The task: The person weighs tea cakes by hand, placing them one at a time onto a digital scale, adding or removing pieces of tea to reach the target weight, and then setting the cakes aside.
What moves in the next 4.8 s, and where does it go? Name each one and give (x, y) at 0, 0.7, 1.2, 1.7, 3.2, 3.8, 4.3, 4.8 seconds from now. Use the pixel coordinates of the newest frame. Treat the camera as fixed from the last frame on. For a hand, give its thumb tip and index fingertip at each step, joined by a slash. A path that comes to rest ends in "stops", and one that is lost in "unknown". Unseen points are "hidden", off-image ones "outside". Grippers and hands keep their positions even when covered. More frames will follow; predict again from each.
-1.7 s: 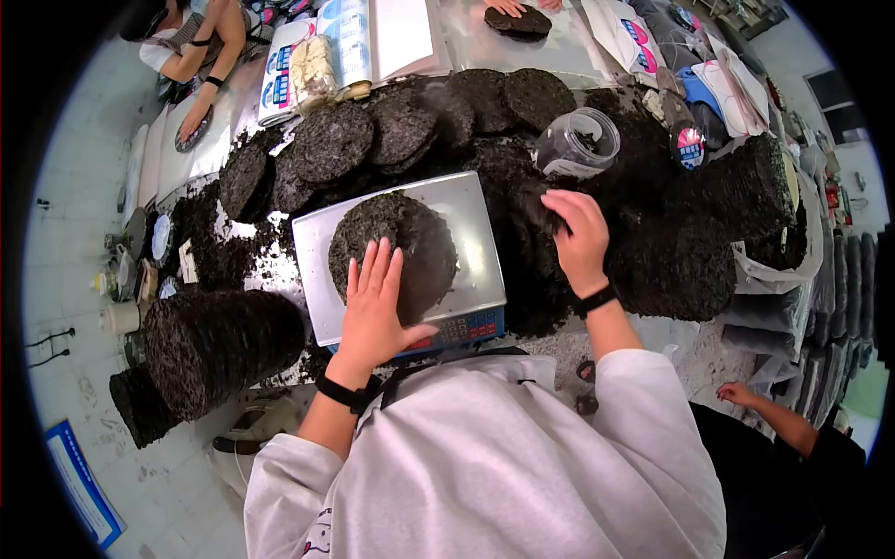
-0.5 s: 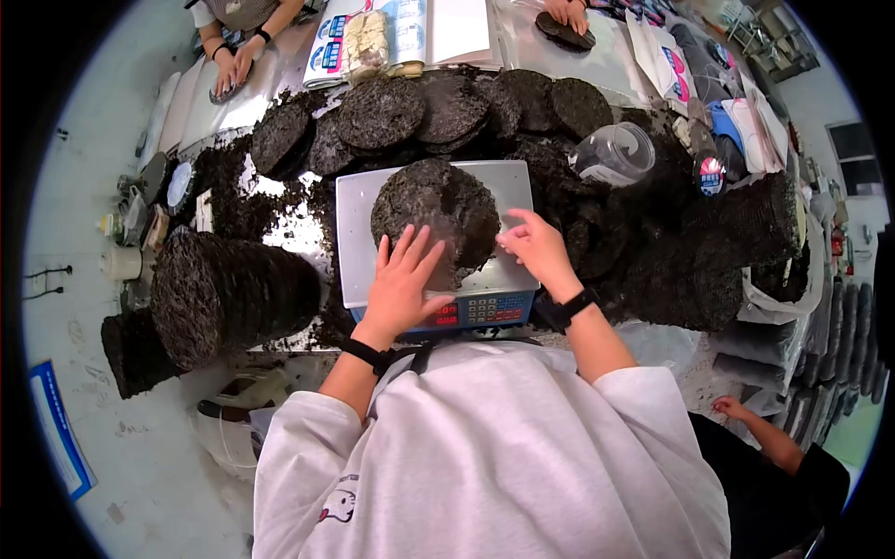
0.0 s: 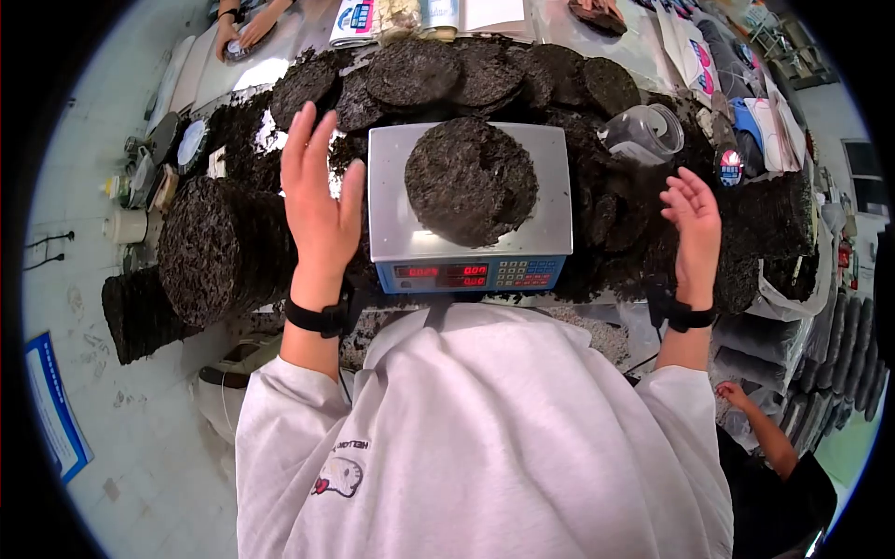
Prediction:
round dark tea cake: (470, 182) (485, 170) (578, 57) (579, 72) stops
round dark tea cake: hidden hidden hidden (737, 250) (609, 177) (476, 192) (476, 192) hidden
round dark tea cake: (199, 252) (199, 252) (199, 252) (199, 252) (199, 252) (203, 244) (160, 216) (469, 185)
left hand: (363, 161)/(339, 113) (460, 182)/(439, 145) (377, 172)/(359, 122) (433, 149)/(407, 101) (447, 152)/(466, 123) (236, 273)/(206, 232) (168, 277)/(147, 232) (404, 197)/(394, 176)
right hand: (669, 188)/(674, 168) (515, 176)/(527, 171) (603, 73)/(614, 90) (595, 106)/(598, 101) (627, 235)/(632, 202) (506, 271)/(511, 227) (597, 233)/(600, 197) (540, 207)/(541, 166)

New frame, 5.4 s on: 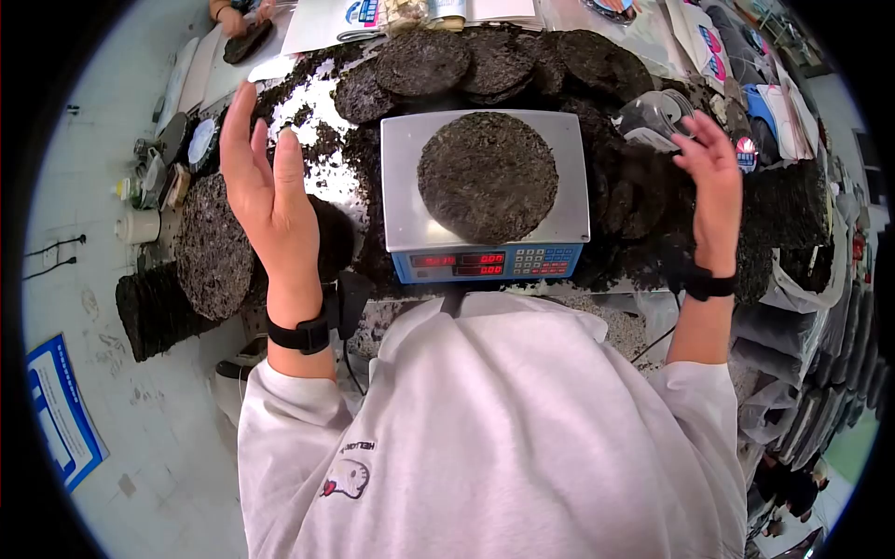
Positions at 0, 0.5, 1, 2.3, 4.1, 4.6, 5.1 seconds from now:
round dark tea cake: (487, 177) (480, 163) (483, 171) (330, 104) hidden hidden (291, 93)
round dark tea cake: (213, 247) (213, 247) (213, 247) (213, 254) (361, 134) (372, 141) (267, 182)
round dark tea cake: hidden hidden hidden hidden (721, 248) (689, 191) (541, 147)
left hand: (280, 123)/(251, 85) (505, 177)/(507, 129) (521, 193)/(523, 151) (263, 248)/(209, 243) (309, 189)/(311, 167) (331, 191)/(322, 165) (240, 245)/(233, 222)
right hand: (687, 133)/(692, 111) (557, 180)/(575, 157) (567, 164)/(565, 155) (384, 92)/(377, 89) (740, 270)/(751, 246) (669, 269)/(663, 259) (598, 189)/(592, 170)

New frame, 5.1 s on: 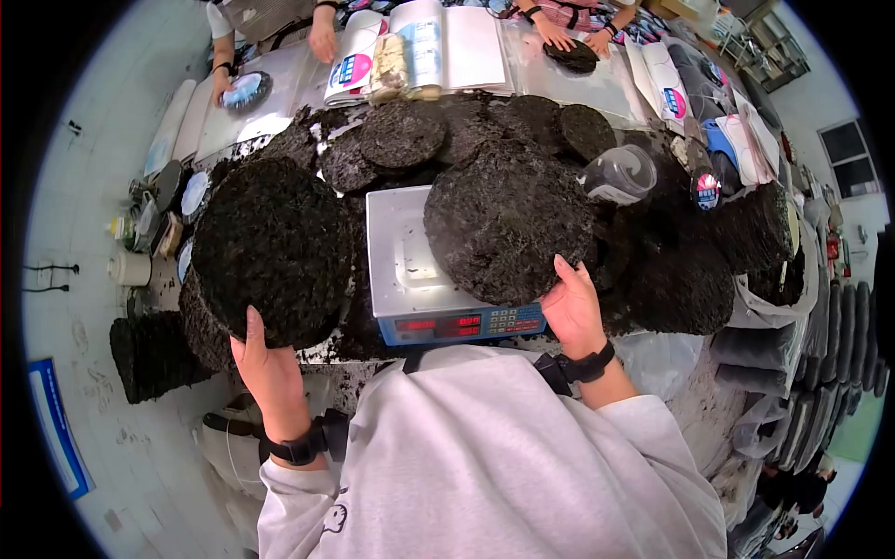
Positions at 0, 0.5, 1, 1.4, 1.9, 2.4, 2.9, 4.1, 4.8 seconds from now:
round dark tea cake: (273, 253) (382, 195) (464, 256) (464, 256) (464, 251) (464, 247) (473, 251) (558, 106) (553, 126)
round dark tea cake: (509, 224) (462, 250) hidden hidden hidden hidden hidden hidden hidden
round dark tea cake: (210, 319) (210, 319) (210, 319) (210, 319) (210, 319) (210, 319) (210, 319) (210, 319) (228, 264)
left hand: (250, 308)/(241, 285) (350, 276)/(347, 251) (406, 279)/(393, 233) (393, 281)/(381, 238) (491, 261)/(497, 227) (486, 257)/(496, 229) (395, 233)/(381, 195) (301, 272)/(253, 241) (289, 278)/(255, 258)
right hand: (560, 254)/(555, 237) (533, 310)/(534, 285) unknown

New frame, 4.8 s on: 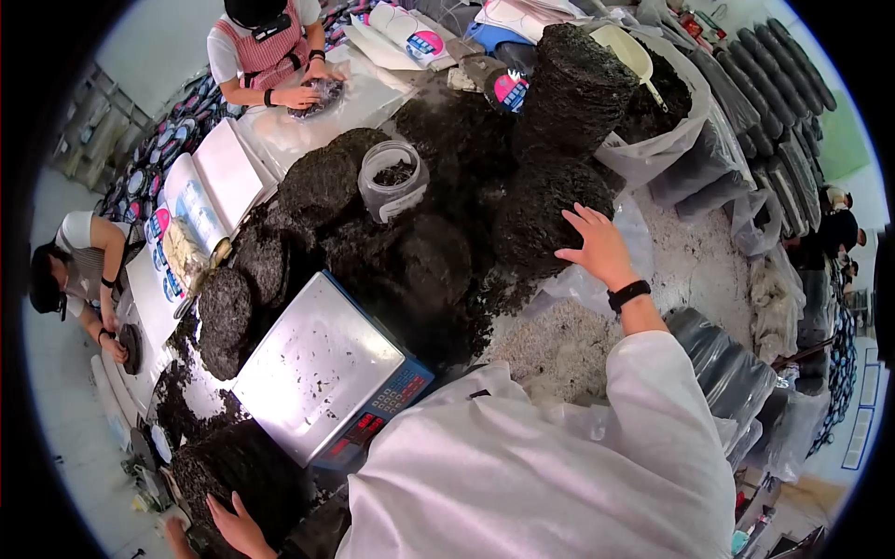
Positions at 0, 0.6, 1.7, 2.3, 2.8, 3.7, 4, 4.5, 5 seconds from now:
round dark tea cake: (557, 217) (628, 164) hidden hidden hidden hidden hidden hidden hidden
round dark tea cake: (210, 489) (208, 489) (299, 363) (310, 373) (310, 373) (304, 374) (299, 383) (299, 383) (244, 371)
left hand: (229, 491)/(206, 492) (226, 509)/(202, 496) (244, 451)/(234, 432) (161, 505)/(127, 480) (255, 406)/(217, 379) (329, 367)/(313, 340) (259, 407)/(226, 384) (226, 468)/(195, 450) (272, 469)/(237, 445)
right hand: (561, 252)/(566, 208) (631, 203)/(632, 187) (304, 368)/(298, 337) (333, 310)/(316, 267) (404, 308)/(395, 279) (358, 311)/(352, 304) (380, 251)/(376, 228) (274, 285)/(268, 262) (257, 350)/(256, 337)

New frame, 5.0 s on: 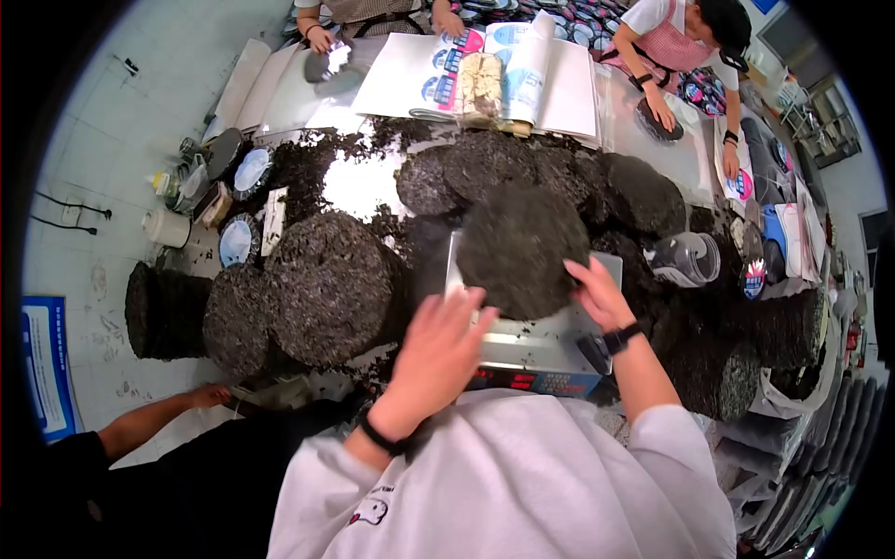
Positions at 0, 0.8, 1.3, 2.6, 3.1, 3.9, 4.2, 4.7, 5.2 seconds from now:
round dark tea cake: (523, 252) (423, 166) (423, 166) hidden hidden hidden hidden hidden hidden
round dark tea cake: (731, 380) (746, 383) (765, 392) (566, 322) stops
round dark tea cake: (327, 286) (343, 281) (315, 284) (469, 247) (530, 269) (519, 283) (522, 283) stops
left hand: (471, 356)/(486, 309) (372, 339)/(347, 287) (334, 327)/(329, 281) (412, 298)/(424, 270) (496, 286)/(510, 274) (488, 307)/(502, 292) stops
right hand: (562, 258)/(556, 243) (717, 393)/(746, 385) (735, 413)/(745, 398) (575, 362)/(573, 353) (651, 321)/(652, 319) (593, 276)/(594, 275) (657, 263)/(653, 262) (602, 279)/(598, 272) (654, 267)/(650, 265)

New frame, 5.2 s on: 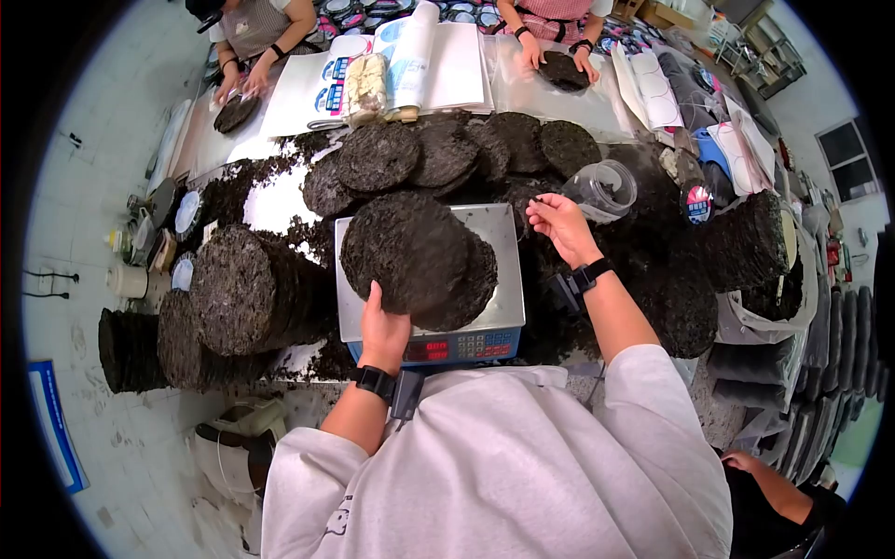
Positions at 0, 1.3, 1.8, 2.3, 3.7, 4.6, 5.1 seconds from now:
round dark tea cake: (404, 253) (431, 278) (431, 278) (442, 270) (283, 177) stops
round dark tea cake: hidden hidden hidden hidden (689, 311) (629, 283) (430, 279)
round dark tea cake: (232, 289) (232, 289) (232, 289) (232, 289) (231, 288) (217, 289) (162, 296)
left hand: (372, 277)/(386, 262) (359, 292)/(331, 232) (426, 301)/(431, 261) (431, 313)/(433, 272) (253, 335)/(238, 290) (238, 323)/(231, 285) (178, 346)/(161, 335)
right hand: (536, 199)/(532, 199) (592, 288)/(591, 270) (538, 290)/(542, 271) (487, 285)/(504, 272) (613, 287)/(650, 266) (649, 333)/(649, 312) (462, 339)/(460, 307)

